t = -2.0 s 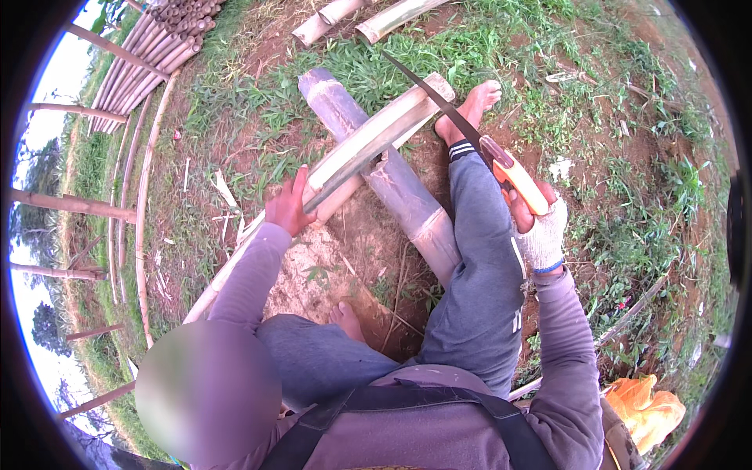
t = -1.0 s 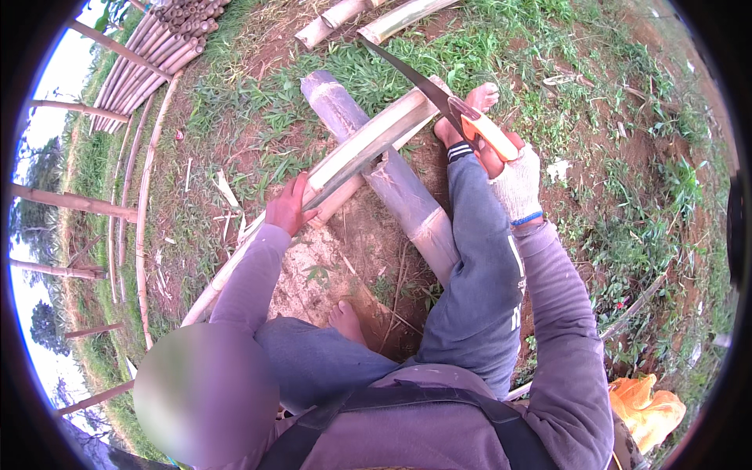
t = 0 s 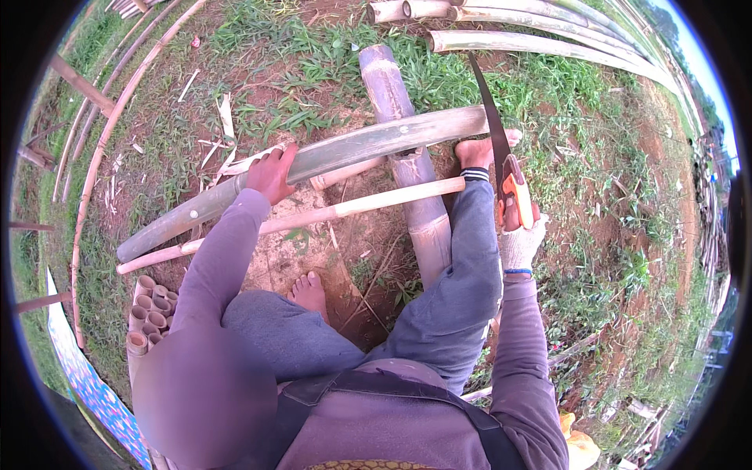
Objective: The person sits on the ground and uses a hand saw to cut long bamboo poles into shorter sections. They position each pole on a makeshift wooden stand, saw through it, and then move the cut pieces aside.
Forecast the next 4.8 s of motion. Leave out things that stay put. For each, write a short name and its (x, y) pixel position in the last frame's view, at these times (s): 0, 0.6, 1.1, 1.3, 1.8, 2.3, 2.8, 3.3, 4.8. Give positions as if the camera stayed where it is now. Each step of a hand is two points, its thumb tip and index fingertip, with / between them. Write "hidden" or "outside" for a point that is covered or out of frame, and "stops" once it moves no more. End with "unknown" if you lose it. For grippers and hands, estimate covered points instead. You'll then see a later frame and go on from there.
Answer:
hand saw with orange handle: (501, 147) (464, 157) (472, 150) (485, 156) (477, 169) (472, 172) (470, 167) (470, 167) (479, 204)
thick green bamboo pole: (300, 164) (275, 176) (284, 171) (276, 172) (286, 169) (283, 171) stops
left hand: (291, 190)/(293, 147) (256, 204)/(258, 163) (281, 196)/(279, 144) (342, 175)/(343, 121) (363, 159)/(363, 120) (373, 162)/(370, 127) stops
right hand: (509, 198)/(513, 204) (473, 212)/(484, 217) (494, 199)/(497, 190) (504, 211)/(507, 199) (497, 227)/(503, 211) (491, 230)/(497, 216) (490, 227)/(497, 213) (490, 224)/(495, 212) (498, 272)/(506, 257)

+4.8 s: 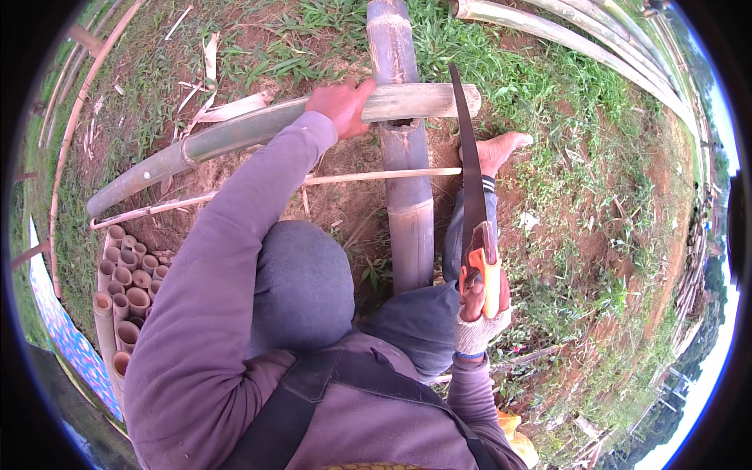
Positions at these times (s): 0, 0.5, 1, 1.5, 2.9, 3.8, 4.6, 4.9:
hand saw with orange handle: (474, 200) (476, 203) (480, 192) (476, 121) (480, 147) (474, 197) (473, 123) (471, 189)
left hand: (366, 127)/(368, 89) (365, 126)/(369, 88) (364, 126)/(369, 87) (370, 154)/(375, 107) (351, 131)/(349, 92) (347, 132)/(342, 97) (354, 134)/(351, 97) (351, 127)/(345, 94)
right hand: (477, 281)/(489, 264) (478, 286)/(491, 267) (491, 276)/(500, 261) (493, 170)/(495, 160) (497, 217)/(503, 214) (477, 274)/(483, 270) (480, 187)/(487, 190) (474, 269)/(482, 266)

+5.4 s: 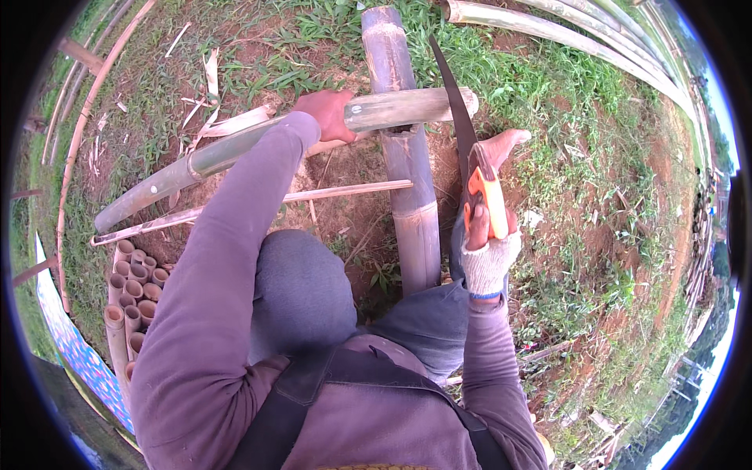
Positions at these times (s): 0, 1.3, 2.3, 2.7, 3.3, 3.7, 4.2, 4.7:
hand saw with orange handle: (466, 137) (466, 141) (466, 196) (462, 204) (464, 211) (460, 116) (468, 207) (467, 207)
thick green bamboo pole: (250, 140) (266, 134) (268, 134) (255, 136) (246, 142) (267, 133) (260, 139) (260, 140)
left hand: (349, 140)/(344, 104) (366, 134)/(360, 103) (360, 134)/(355, 102) (356, 136)/(356, 99) (356, 139)/(358, 108) (363, 134)/(365, 97) (362, 136)/(360, 105) (363, 137)/(362, 107)
right hand: (477, 208)/(483, 208) (469, 205)/(480, 205) (463, 260)/(472, 257) (463, 275)/(472, 270) (459, 284)/(471, 279) (459, 177)/(473, 171) (469, 279)/(482, 256) (469, 278)/(477, 259)

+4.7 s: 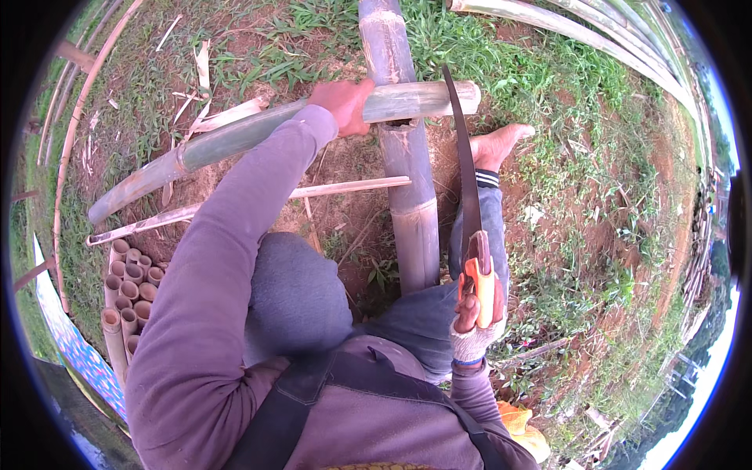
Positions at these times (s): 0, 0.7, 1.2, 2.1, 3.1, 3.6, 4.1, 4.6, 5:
hand saw with orange handle: (471, 206) (469, 116) (470, 160) (462, 97) (472, 192) (472, 199) (472, 200) (470, 187) (466, 135)
thick green bamboo pole: (256, 130) (263, 125) (263, 125) (242, 124) stops
right hand: (471, 280)/(479, 260) (474, 186)/(484, 168) (473, 231)/(483, 214) (473, 160)/(485, 144) (479, 268)/(489, 245) (475, 275)/(489, 252) (474, 270)/(487, 246) (469, 264)/(489, 240) (471, 214)/(489, 195)

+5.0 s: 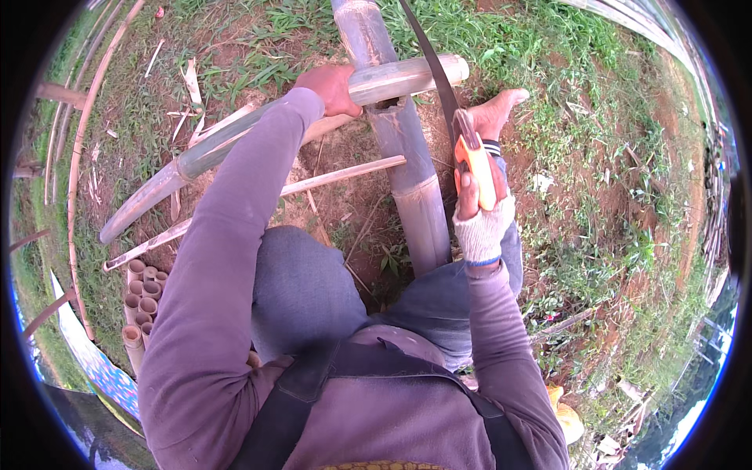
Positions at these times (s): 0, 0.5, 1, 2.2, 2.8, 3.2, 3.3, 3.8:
hand saw with orange handle: (450, 106) (475, 174) (465, 129) (463, 141) (466, 139) (470, 167) (458, 114) (448, 88)
thick green bamboo pole: (237, 130) (223, 147) (250, 137) (244, 137) (239, 137) (232, 144) (237, 137) (233, 137)
right hand: (468, 184)/(484, 162) (492, 264)/(512, 236) (489, 191)/(502, 169) (481, 207)/(497, 182) (481, 199)/(494, 176) (489, 236)/(499, 210) (480, 180)/(493, 160) (473, 162)/(484, 142)

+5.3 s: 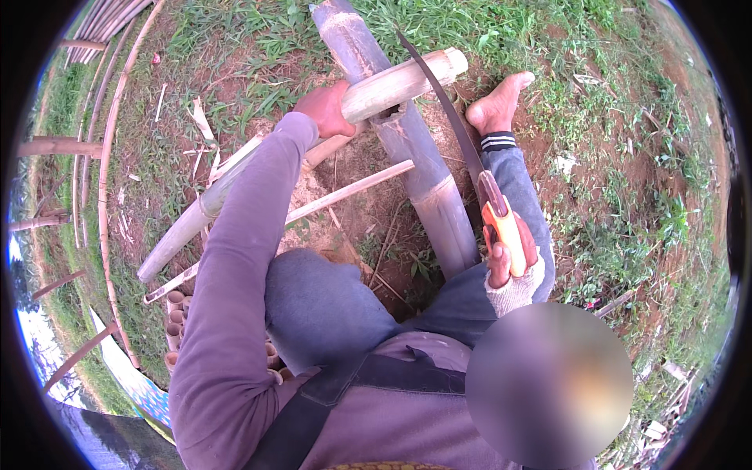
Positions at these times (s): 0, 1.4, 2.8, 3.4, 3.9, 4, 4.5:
hand saw with orange handle: (472, 159) (454, 106) (559, 171) stops
thick green bamboo pole: (235, 176) (242, 171) (284, 146) (332, 101) (305, 126) (269, 145) (258, 177)
short bamboo offcut: hidden hidden (479, 80) (540, 172) hidden hidden hidden
left hand: (349, 131)/(345, 93) (354, 129)/(359, 98) (350, 135)/(339, 95) (332, 120)/(326, 66) (290, 132)/(284, 116) (268, 142)/(263, 137) (212, 238)/(206, 226)
right hand: (493, 225)/(504, 198) (477, 181)/(492, 154) (471, 105)/(479, 93) (559, 186)/(554, 182) (683, 341)/(680, 331) (650, 272)/(640, 265) (441, 204)/(452, 197)

